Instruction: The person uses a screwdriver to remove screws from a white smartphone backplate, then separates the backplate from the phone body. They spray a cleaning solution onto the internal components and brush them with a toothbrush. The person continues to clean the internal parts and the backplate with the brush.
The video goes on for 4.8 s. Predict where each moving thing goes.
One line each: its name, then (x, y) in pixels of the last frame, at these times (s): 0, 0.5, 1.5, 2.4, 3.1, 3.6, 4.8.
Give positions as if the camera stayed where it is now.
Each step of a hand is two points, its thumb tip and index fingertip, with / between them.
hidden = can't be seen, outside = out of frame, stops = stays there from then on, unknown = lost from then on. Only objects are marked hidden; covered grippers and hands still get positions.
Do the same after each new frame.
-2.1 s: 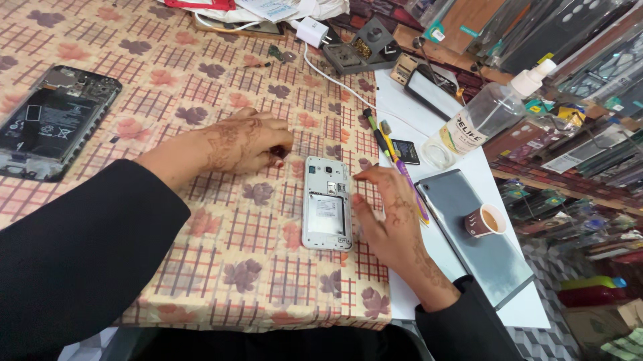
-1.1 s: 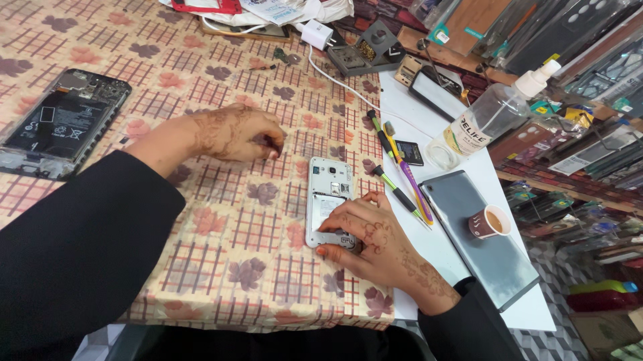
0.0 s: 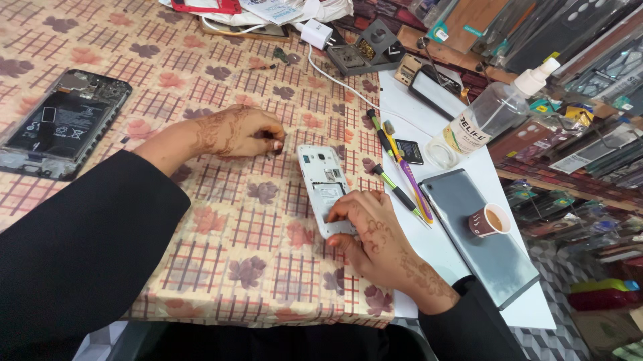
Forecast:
white phone backplate frame: (325, 192) (313, 206) (336, 201) (353, 189) (330, 212) (305, 242) (281, 230)
black phone body with white label: (327, 198) (316, 210) (344, 206) (356, 178) (339, 191) (337, 193) (327, 214)
teal phone motherboard: hidden hidden hidden (333, 164) (314, 173) (319, 182) (320, 189)
small teal board with flex cable: hidden hidden hidden hidden (365, 211) hidden (339, 247)
left hand: (276, 150)/(277, 147) (270, 155)/(277, 146) (321, 198)/(335, 151) (341, 197)/(342, 141) (309, 203)/(322, 181) (284, 214)/(301, 187) (301, 183)/(321, 172)
right hand: (326, 242)/(330, 222) (325, 257)/(323, 239) (350, 218)/(371, 177) (358, 191)/(369, 170) (416, 202)/(362, 207) (382, 199)/(349, 198) (352, 213)/(348, 190)

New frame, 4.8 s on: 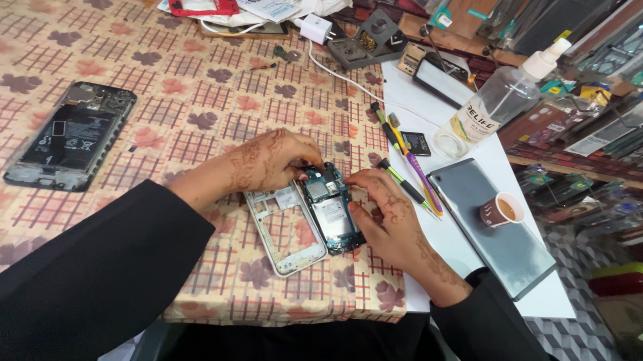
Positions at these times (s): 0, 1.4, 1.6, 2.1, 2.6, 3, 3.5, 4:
teal phone motherboard: (321, 185) (324, 184) (326, 186) (331, 188) (338, 189) (339, 189) (338, 189) (334, 185)
small teal board with flex cable: (344, 241) (351, 242) (352, 249) (365, 238) (372, 233) (378, 240) stops
left hand: (302, 180)/(321, 168) (313, 198)/(326, 175) (317, 206)/(329, 176) (321, 205)/(330, 177) (322, 204)/(335, 189) (323, 202)/(335, 190) (325, 205)/(337, 184) (329, 195)/(349, 170)
right hand: (354, 207)/(349, 184) (358, 250)/(352, 227) (355, 258)/(350, 235) (372, 245)/(378, 231) (373, 247)/(374, 228) (387, 251)/(379, 233) (362, 255)/(365, 231) (354, 260)/(355, 236)

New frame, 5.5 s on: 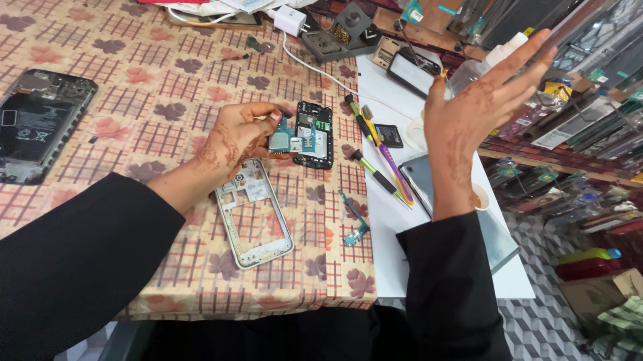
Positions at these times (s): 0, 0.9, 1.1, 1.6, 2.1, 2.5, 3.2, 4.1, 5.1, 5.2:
teal phone motherboard: (292, 140) (287, 143) (288, 142) (288, 143) (288, 142) (295, 116) (289, 89) (287, 91) (278, 89) (280, 89)
clear spray bottle: (470, 78) (429, 61) (409, 72) (401, 78) (381, 95) (347, 111) (341, 166) (351, 109) (434, 52) (375, 84)
left hand: (277, 123)/(290, 116) (276, 119)/(285, 118) (277, 118)/(285, 118) (278, 118)/(287, 118) (277, 121)/(287, 118) (287, 126)/(284, 90) (286, 115)/(272, 66) (290, 119)/(275, 70) (280, 113)/(266, 70) (281, 112)/(265, 69)
right hand: (440, 86)/(542, 42) (429, 65)/(528, 18) (421, 75)/(519, 28) (425, 82)/(517, 43) (405, 90)/(500, 30) (360, 109)/(444, 31) (342, 161)/(334, 80) (384, 96)/(486, 33) (464, 60)/(576, 74) (412, 70)/(551, 10)

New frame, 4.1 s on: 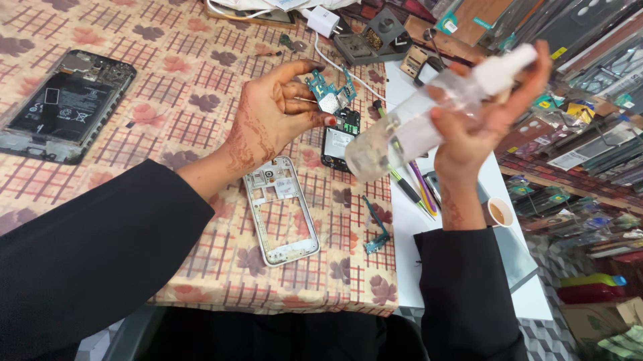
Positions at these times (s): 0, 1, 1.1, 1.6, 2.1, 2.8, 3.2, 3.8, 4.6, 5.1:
teal phone motherboard: (331, 93) (320, 90) (322, 91) (321, 90) (326, 95) (331, 84) (333, 84) (335, 93) (342, 183) (343, 188)
clear spray bottle: (427, 120) (506, 70) (452, 97) (484, 77) (402, 160) (378, 180) (377, 173) (466, 98) (495, 107) (501, 109)
left hand: (330, 121)/(320, 71) (319, 114)/(309, 70) (319, 113)/(309, 69) (319, 112)/(309, 69) (323, 121)/(317, 75) (324, 113)/(318, 58) (325, 115)/(321, 57) (325, 118)/(324, 70) (328, 183)/(341, 162) (330, 172)/(342, 164)
right hand: (433, 108)/(547, 55) (518, 80)/(630, 104) (460, 85)/(620, 37) (457, 88)/(584, 54) (388, 141)/(430, 43) (360, 171)/(364, 79) (359, 168)/(368, 73) (482, 79)/(612, 54) (469, 98)/(565, 82) (405, 155)/(418, 139)

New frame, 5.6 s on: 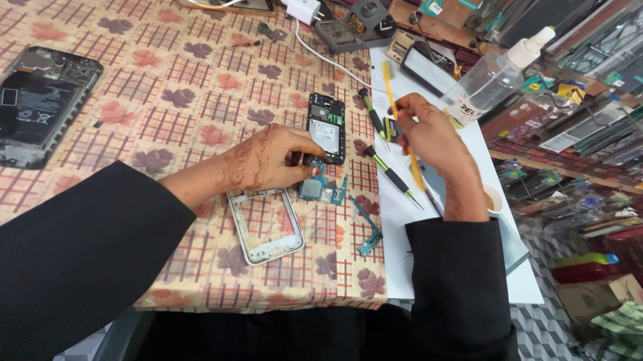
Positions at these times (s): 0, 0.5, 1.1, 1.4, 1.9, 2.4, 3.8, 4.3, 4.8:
yellow and purple toothbrush: (404, 130) (394, 145) (383, 172) (379, 190) (372, 195) (347, 193) (359, 185) (361, 165) (362, 169)
left hand: (312, 176)/(323, 159) (311, 186)/(323, 160) (307, 205)/(315, 177) (308, 206)/(312, 177) (299, 214)/(310, 179) (291, 226)/(303, 187) (302, 217)/(321, 152) (304, 217)/(324, 143) (306, 214)/(324, 140)
right hand: (397, 118)/(391, 114) (376, 164)/(391, 132) (389, 188)/(373, 167) (386, 204)/(374, 191) (381, 202)/(369, 194) (355, 198)/(343, 189) (364, 187)/(352, 178) (366, 169)/(355, 160) (365, 173)/(356, 164)

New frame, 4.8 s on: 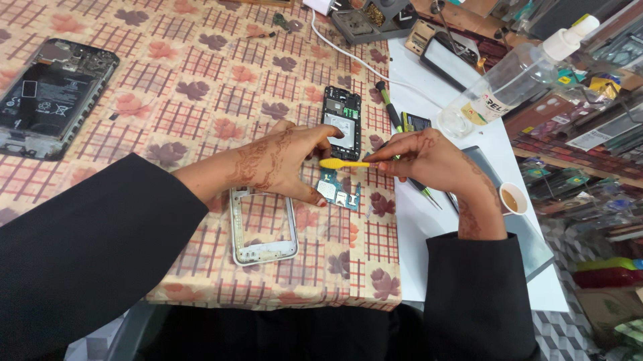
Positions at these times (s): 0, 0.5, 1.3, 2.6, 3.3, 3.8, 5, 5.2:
teal phone motherboard: (339, 192) (338, 192) (333, 187) (324, 178) (324, 178) (326, 176) (327, 200) (328, 201)
yellow and purple toothbrush: (378, 164) (384, 182) (383, 197) (390, 172) (394, 179) (398, 146) (366, 194) (371, 184)
left hand: (319, 210)/(339, 133) (317, 210)/(338, 136) (317, 207)/(331, 143) (306, 196)/(319, 168) (307, 198)/(318, 168) (304, 195)/(324, 164) (308, 230)/(310, 184) (310, 230)/(310, 184)
right hand: (381, 169)/(371, 159) (390, 180)/(379, 172) (391, 194)/(379, 187) (395, 175)/(383, 167) (400, 180)/(389, 172) (406, 153)/(395, 141) (373, 195)/(362, 189) (377, 188)/(366, 183)

